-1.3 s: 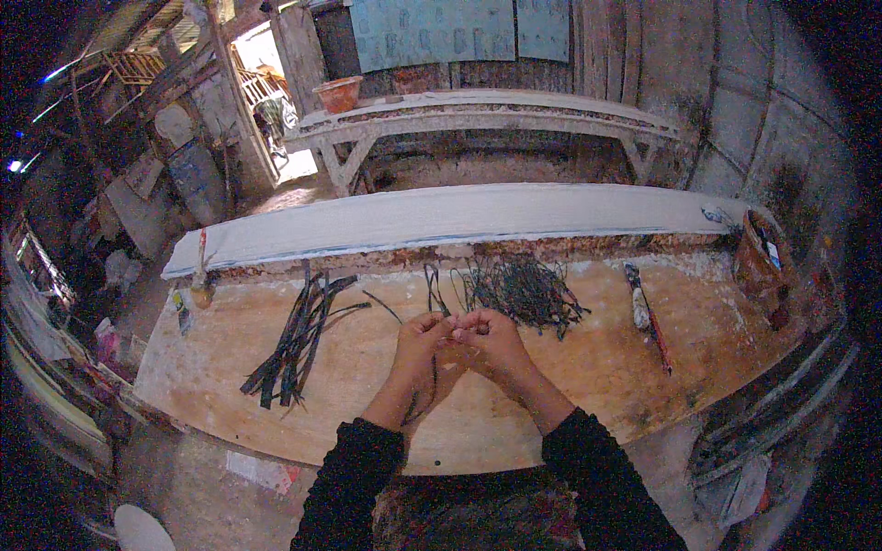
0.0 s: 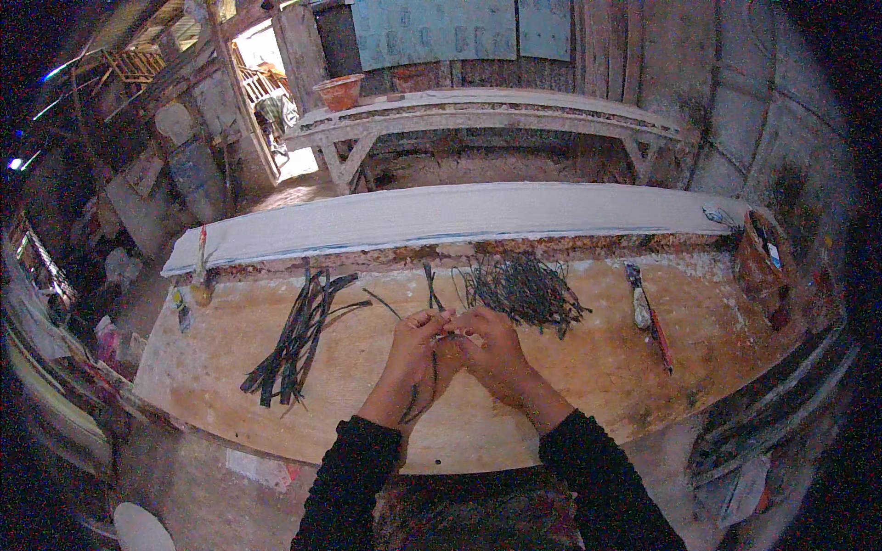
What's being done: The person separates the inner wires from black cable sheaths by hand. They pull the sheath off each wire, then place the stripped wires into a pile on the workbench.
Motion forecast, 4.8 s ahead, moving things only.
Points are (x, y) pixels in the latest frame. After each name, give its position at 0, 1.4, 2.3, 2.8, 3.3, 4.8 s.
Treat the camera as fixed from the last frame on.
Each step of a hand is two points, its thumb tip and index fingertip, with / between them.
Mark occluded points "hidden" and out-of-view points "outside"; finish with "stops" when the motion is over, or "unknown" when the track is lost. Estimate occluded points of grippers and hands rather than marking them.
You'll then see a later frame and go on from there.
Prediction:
thin black cable strand: (441, 309) (448, 308) (453, 314) (444, 321) (452, 317) (455, 319)
left hand: (447, 314)/(453, 318) (454, 322)/(451, 320) (452, 321)/(447, 319) (446, 324)/(435, 310) stops
right hand: (457, 338)/(455, 327) (463, 319)/(459, 321) (461, 327)/(462, 325) (453, 346)/(448, 329) (456, 335)/(461, 323) (460, 328)/(461, 319)

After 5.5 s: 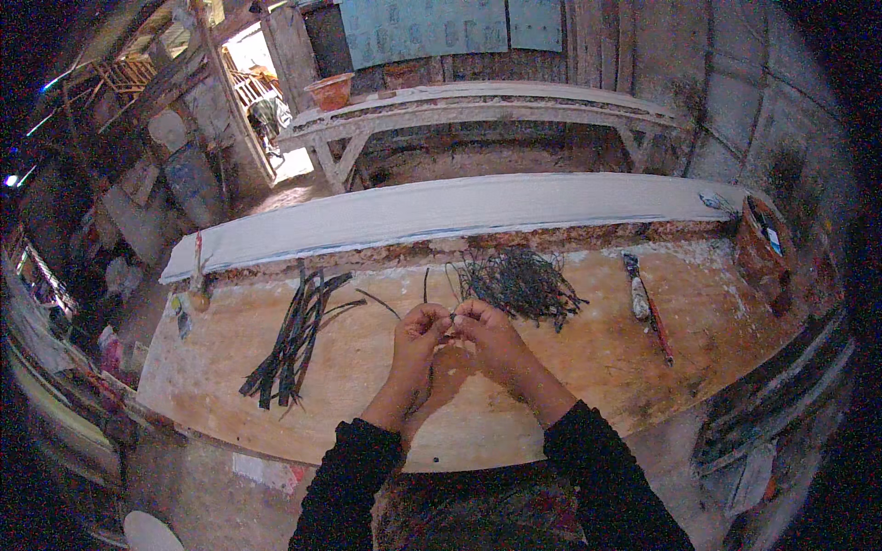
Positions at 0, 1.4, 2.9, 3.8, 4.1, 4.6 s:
right hand: (453, 322)/(453, 324) (453, 327)/(458, 323) (445, 328)/(457, 325) (460, 307)/(467, 295) (463, 308)/(463, 299) (493, 293)/(487, 287)

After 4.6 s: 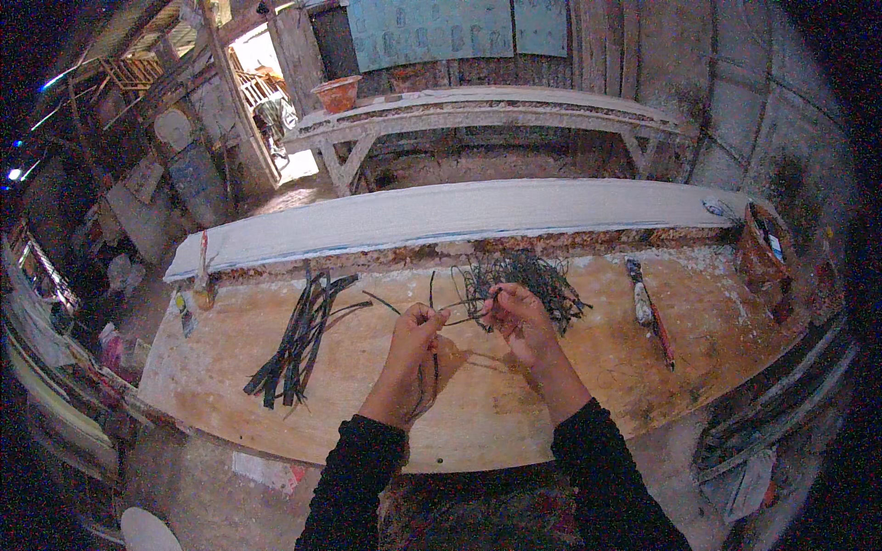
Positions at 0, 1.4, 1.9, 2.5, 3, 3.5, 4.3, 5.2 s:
thin black cable strand: (466, 311) (430, 331) (488, 335) (428, 320) (441, 323) (479, 323) (430, 339) (482, 315)
left hand: (445, 312)/(439, 322) (418, 305)/(414, 307) (479, 367)/(475, 361) (418, 303)/(412, 309) (439, 322)/(439, 321) (473, 351)/(466, 350) (426, 308)/(421, 308) (462, 331)/(456, 332)
right hand: (498, 296)/(493, 290) (442, 360)/(442, 356) (487, 304)/(484, 294) (447, 345)/(448, 336) (453, 337)/(456, 332) (492, 296)/(495, 290) (439, 366)/(438, 361) (497, 294)/(500, 289)

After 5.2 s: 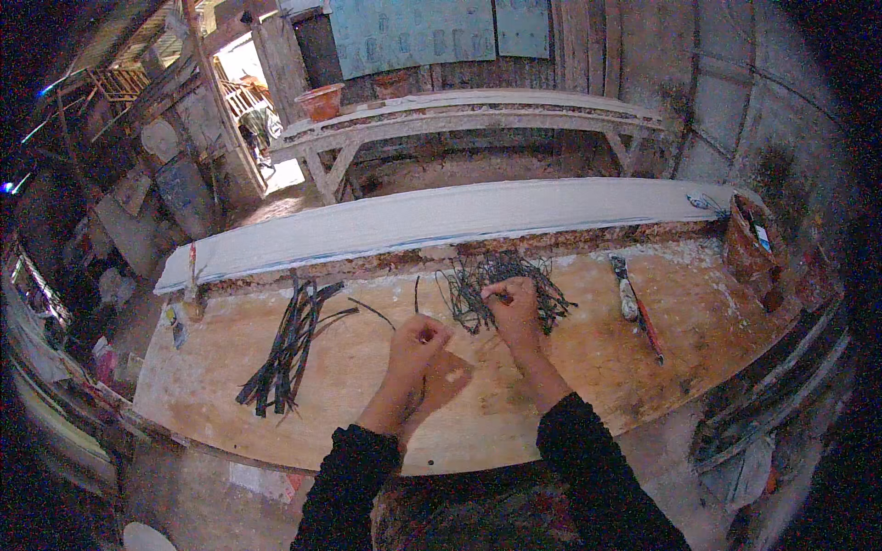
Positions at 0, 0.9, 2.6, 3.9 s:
thin black cable strand: (467, 317) (430, 332) (421, 348) (439, 309)
left hand: (447, 334)/(441, 335) (424, 316)/(421, 317) (427, 321)/(422, 321) (418, 305)/(419, 307)
right hand: (482, 295)/(485, 291) (440, 342)/(443, 336) (426, 373)/(428, 370) (467, 318)/(468, 315)

